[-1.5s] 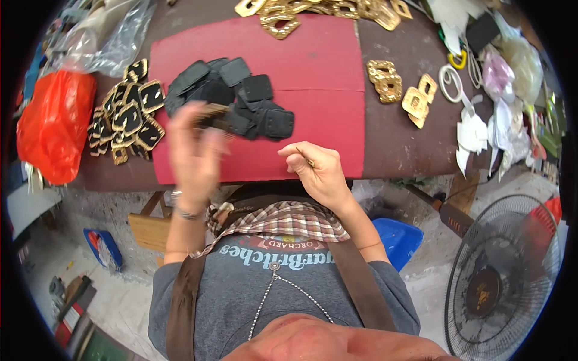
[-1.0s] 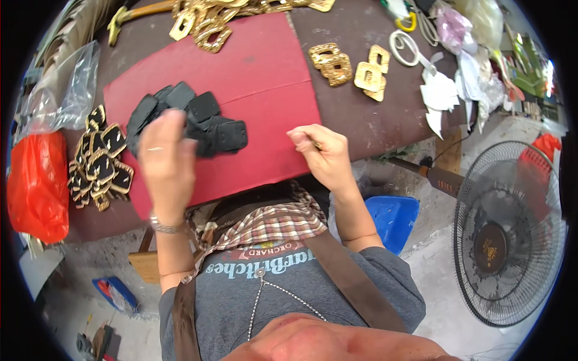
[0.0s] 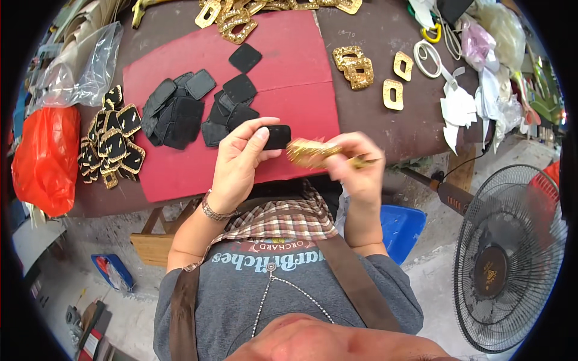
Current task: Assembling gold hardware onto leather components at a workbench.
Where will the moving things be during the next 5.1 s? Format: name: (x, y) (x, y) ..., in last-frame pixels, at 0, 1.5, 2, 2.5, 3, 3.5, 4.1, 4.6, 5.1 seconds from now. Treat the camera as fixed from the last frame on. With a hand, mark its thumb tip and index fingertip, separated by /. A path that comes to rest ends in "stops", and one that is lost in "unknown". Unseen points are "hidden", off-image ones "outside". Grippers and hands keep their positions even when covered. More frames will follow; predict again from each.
yellow-green thread snips: (363, 162) (326, 164) (326, 170) (328, 180) (330, 180) (311, 160) (317, 156) (302, 150) (288, 163)
gold rectangular buckle: (310, 153) (286, 177) (282, 176) (278, 183) (278, 168) (266, 148) (266, 148) (261, 151) (260, 153)
black leather patch: (275, 137) (286, 162) (281, 170) (282, 175) (274, 165) (269, 151) (270, 151) (268, 153) (264, 157)
left hand: (264, 130)/(276, 119) (271, 163)/(289, 159) (279, 187)/(280, 164) (280, 195)/(278, 177) (275, 161)/(284, 145) (269, 151)/(266, 126) (274, 153)/(263, 122) (267, 154)/(258, 126) (273, 168)/(262, 128)
right hand: (327, 156)/(330, 146) (294, 176)/(296, 164) (288, 181)/(293, 164) (287, 189)/(294, 176) (288, 170)/(290, 163) (284, 164)/(287, 164) (286, 157)/(286, 157) (279, 155)/(280, 159) (288, 150)/(285, 169)

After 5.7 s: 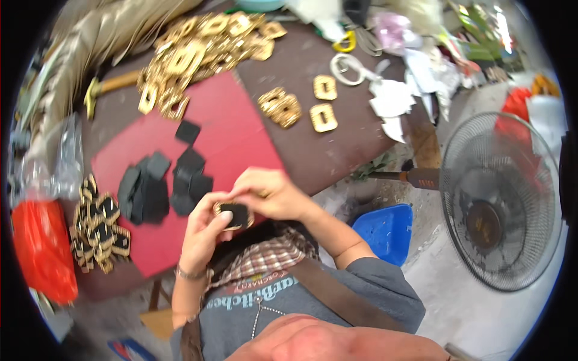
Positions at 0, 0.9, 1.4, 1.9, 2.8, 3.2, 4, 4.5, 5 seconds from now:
yellow-green thread snips: (251, 211) (258, 208) (268, 216) (270, 213) (273, 208) (272, 216) (271, 214) (273, 206) (268, 223)
gold rectangular buckle: (233, 215) (229, 204) (239, 203) (234, 209) (242, 212) stops
black leather patch: (234, 215) (228, 204) (237, 210) (233, 211) (242, 214) (242, 217) (240, 216) (246, 213) (240, 214)
left hand: (230, 213)/(229, 195) (224, 197)/(231, 183) (238, 202)/(239, 197) (231, 216)/(235, 193) (244, 223)/(244, 193) (244, 224)/(247, 196) (240, 220)/(243, 196) (241, 212)/(246, 195) (238, 210)/(244, 197)
right hand: (240, 201)/(236, 194) (243, 208)/(243, 201) (252, 213)/(248, 207) (249, 212)/(245, 206) (252, 214)/(252, 209) (252, 220)/(251, 211) (252, 217)/(252, 213) (254, 213)/(254, 211) (252, 219)/(249, 214)

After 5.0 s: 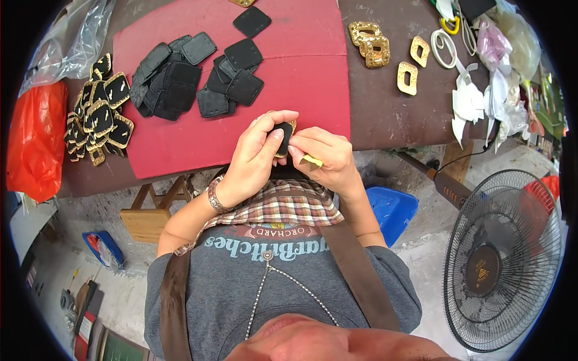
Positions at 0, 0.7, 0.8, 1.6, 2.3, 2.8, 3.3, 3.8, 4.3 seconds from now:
yellow-green thread snips: (311, 161) (325, 148) (321, 145) (311, 151) (326, 140) (303, 138) hidden hidden hidden
gold rectangular buckle: (284, 135) (287, 132) (286, 130) (289, 136) (290, 139) (282, 128) (290, 141) (293, 155) (304, 170)
black leather patch: (282, 137) (288, 136) (289, 132) (285, 138) (293, 143) (281, 131) (289, 144) (292, 158) (302, 173)
left hand: (281, 131)/(294, 119) (288, 137)/(299, 118) (288, 136)/(297, 113) (288, 145)/(299, 118) (289, 136)/(301, 121) (285, 141)/(282, 96) (293, 156)/(294, 116) (300, 169)/(302, 134) (305, 180)/(312, 148)
right hand: (294, 148)/(293, 142) (297, 142)/(297, 139) (298, 139)/(298, 135) (299, 143)/(301, 135) (299, 139)/(301, 138) (307, 132)/(303, 143) (316, 138)/(308, 155) (315, 154)/(302, 166) (311, 170)/(311, 170)

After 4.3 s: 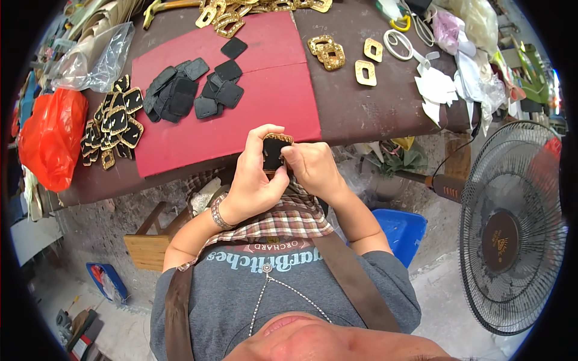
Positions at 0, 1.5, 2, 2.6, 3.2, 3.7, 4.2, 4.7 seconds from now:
yellow-green thread snips: hidden (265, 133) hidden hidden hidden hidden hidden (343, 88)
gold rectangular buckle: (277, 151) (231, 121) (225, 124) (244, 132) (305, 152) (315, 152) (299, 132) (291, 130)
black leather patch: (275, 153) (230, 120) (223, 125) (244, 137) (304, 157) (314, 156) (296, 132) (289, 132)
left hand: (281, 162)/(280, 127) (237, 120)/(231, 100) (236, 127)/(232, 108) (260, 145)/(259, 125) (309, 167)/(310, 139) (324, 164)/(317, 134) (305, 136)/(302, 108) (301, 140)/(296, 109)
right hand: (282, 149)/(288, 160) (247, 129)/(259, 137) (244, 120)/(262, 130) (262, 126)/(267, 151) (314, 142)/(315, 165) (326, 147)/(323, 166) (335, 83)/(344, 94) (415, 148)/(424, 151)

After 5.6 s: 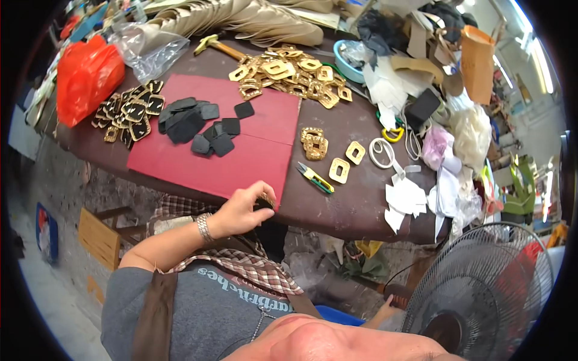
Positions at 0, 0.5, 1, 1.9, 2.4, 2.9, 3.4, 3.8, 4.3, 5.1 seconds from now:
yellow-green thread snips: (315, 179) (315, 179) (315, 179) (308, 174) (319, 177) (357, 191) (307, 193) (290, 203) (282, 203) (268, 201)
gold rectangular buckle: (265, 201) (185, 144) hidden hidden hidden hidden hidden hidden hidden hidden
black leather patch: (262, 205) (184, 145) hidden hidden hidden hidden hidden hidden hidden hidden
gold rectangular buckle: (340, 171) (340, 171) (340, 171) (340, 171) (340, 171) (340, 174) (270, 187) (261, 202) (247, 202) (234, 201)
black leather patch: (244, 110) (244, 110) (244, 110) (244, 110) (250, 111) (266, 181) (254, 178) (264, 195) (253, 200) (241, 203)
left hand: (270, 211)/(271, 198) (195, 140)/(190, 140) (154, 108)/(151, 94) (223, 116)/(228, 102) (241, 114)/(250, 106) (269, 177)/(276, 164) (257, 177)/(261, 168) (257, 184)/(265, 181) (245, 187)/(257, 192) (231, 181)/(244, 191)
right hand: (392, 295)/(401, 300) (391, 280)/(400, 285) (375, 298)/(383, 305) (308, 178)/(315, 169) (317, 181)/(325, 178) (339, 173)/(348, 171) (281, 185)/(286, 177) (269, 206)/(279, 194) (251, 207)/(258, 200) (238, 211)/(246, 202)

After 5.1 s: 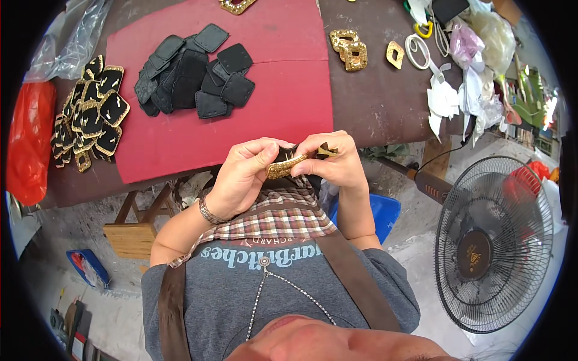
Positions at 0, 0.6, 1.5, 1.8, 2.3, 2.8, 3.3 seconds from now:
yellow-green thread snips: (327, 151) (310, 151) (287, 143) (282, 119) (329, 83) (332, 88) (327, 87)
gold rectangular buckle: (286, 166) (264, 171) (241, 159) (234, 130) (320, 66) (322, 73) (316, 69)
black leather patch: (285, 153) (271, 158) (249, 154) (238, 125) (296, 73) stops
left hand: (272, 142)/(291, 145) (251, 151)/(269, 149) (237, 162)/(243, 142) (218, 137)/(219, 112) (209, 145)/(203, 116) (218, 150)/(212, 109) (219, 164)/(210, 116)
right hand: (293, 172)/(298, 158) (273, 176)/(278, 159) (251, 161)/(260, 138) (246, 131)/(257, 116) (311, 82)/(336, 69) (314, 91)/(337, 79) (300, 96)/(333, 86)

